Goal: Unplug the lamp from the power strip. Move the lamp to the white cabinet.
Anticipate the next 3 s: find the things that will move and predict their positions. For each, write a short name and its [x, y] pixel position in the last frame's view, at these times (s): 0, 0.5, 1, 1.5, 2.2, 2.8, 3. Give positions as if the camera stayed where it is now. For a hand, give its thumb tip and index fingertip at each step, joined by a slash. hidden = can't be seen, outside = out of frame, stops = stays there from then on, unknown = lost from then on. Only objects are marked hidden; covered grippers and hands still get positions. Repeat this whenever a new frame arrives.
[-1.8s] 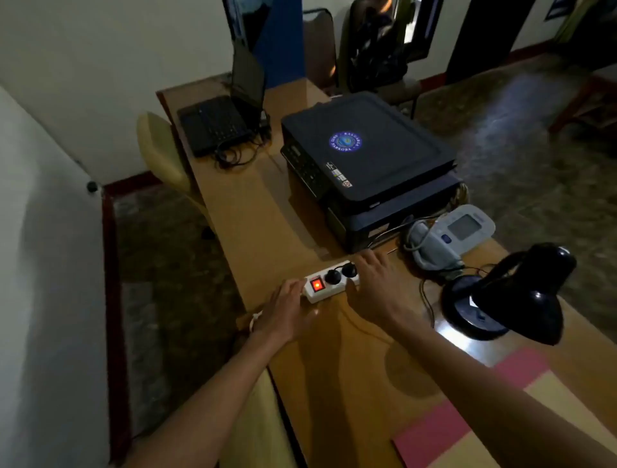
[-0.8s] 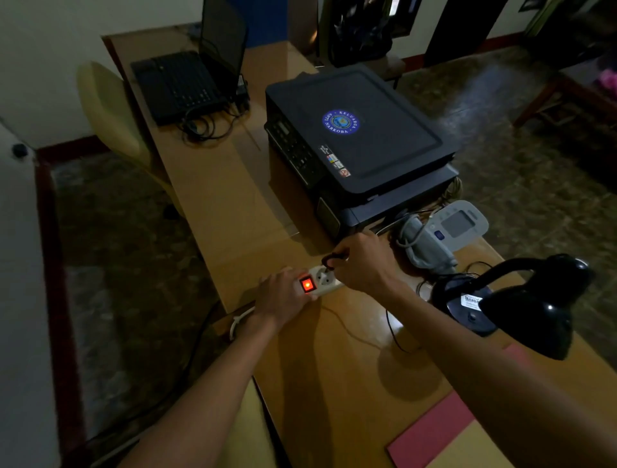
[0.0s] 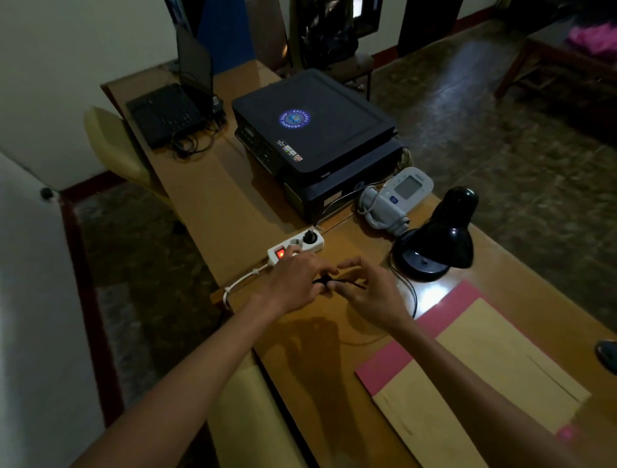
black desk lamp: [439, 237] [439, 237] [438, 235] [432, 235] [439, 232] outside outside
black lamp plug with cord: [326, 280] [318, 279] [330, 292] [294, 289] [281, 291] [313, 259] [416, 293]
left hand: [331, 288]/[337, 267] [328, 280]/[322, 273] [341, 293]/[335, 285] [306, 289]/[299, 282] [294, 289]/[285, 280] [330, 267]/[325, 246] [433, 305]/[434, 283]
right hand: [331, 285]/[337, 268] [427, 282]/[453, 262] [405, 277]/[423, 258] [400, 270]/[434, 234] [392, 274]/[425, 242] [446, 353]/[503, 304] outside

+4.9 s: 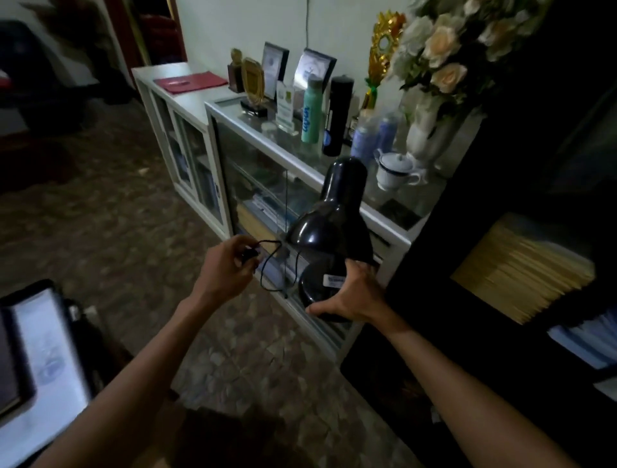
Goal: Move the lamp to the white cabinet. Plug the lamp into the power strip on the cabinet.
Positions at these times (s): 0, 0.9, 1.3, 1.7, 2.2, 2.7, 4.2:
black desk lamp: [331, 236] [203, 133] [158, 101] [140, 56] [173, 36] [205, 48] [231, 73]
black lamp plug with cord: [248, 254] [161, 153] [118, 118] [98, 70] [130, 33] [163, 31] outside
left hand: [259, 259]/[257, 246] [173, 157]/[168, 147] [129, 120]/[125, 113] [107, 75]/[104, 68] [137, 38]/[136, 32] [168, 35]/[169, 30] outside
right hand: [306, 309]/[341, 261] [214, 169]/[235, 150] [165, 132]/[189, 116] [138, 85]/[168, 76] [168, 61]/[196, 54] [192, 70]/[221, 69] [219, 85]/[247, 90]

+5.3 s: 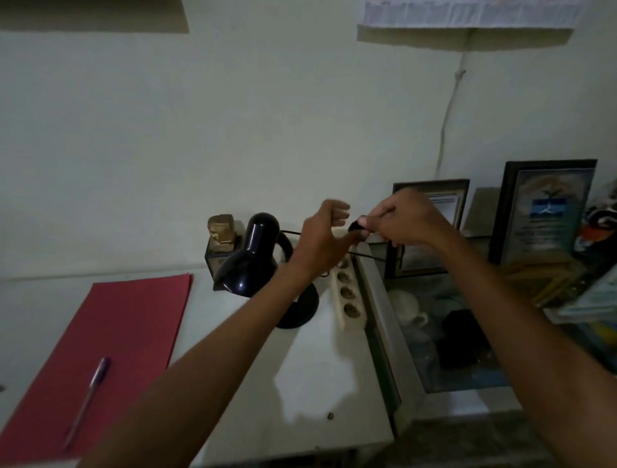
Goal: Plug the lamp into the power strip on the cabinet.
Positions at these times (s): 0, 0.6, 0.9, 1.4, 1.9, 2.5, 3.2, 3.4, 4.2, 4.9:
black lamp plug with cord: [358, 228] [348, 239] [344, 260] [344, 274] stops
left hand: [363, 235]/[346, 212] [317, 279]/[326, 272] [320, 298]/[328, 294] [323, 312]/[331, 300] [320, 315]/[332, 302] [315, 317]/[326, 296] [322, 319]/[319, 288] [324, 323]/[323, 292] [344, 317]/[323, 289] [290, 324]/[269, 297]
right hand: [358, 219]/[362, 227] [352, 233]/[354, 241] [351, 261]/[359, 259] [347, 265]/[351, 261] [345, 276]/[352, 268] [343, 267]/[348, 255] [338, 274]/[348, 259] [340, 275]/[347, 256] [345, 271]/[343, 259] [302, 330]/[283, 297]

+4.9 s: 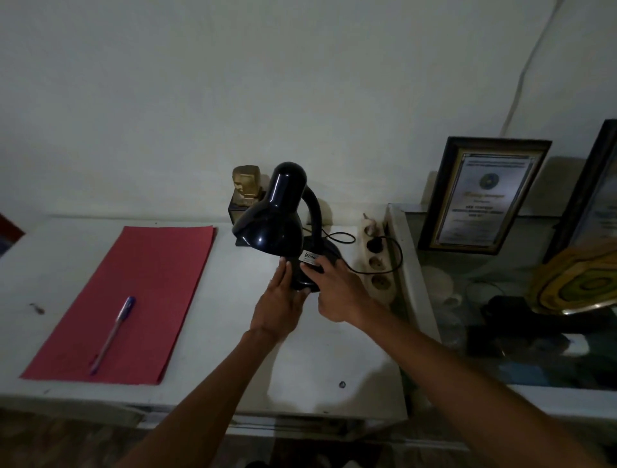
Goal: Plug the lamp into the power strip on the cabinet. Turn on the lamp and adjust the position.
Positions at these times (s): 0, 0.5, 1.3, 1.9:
right hand: [321, 296]/[304, 260] [311, 290]/[302, 257] [311, 284]/[302, 259] [308, 286]/[303, 259]

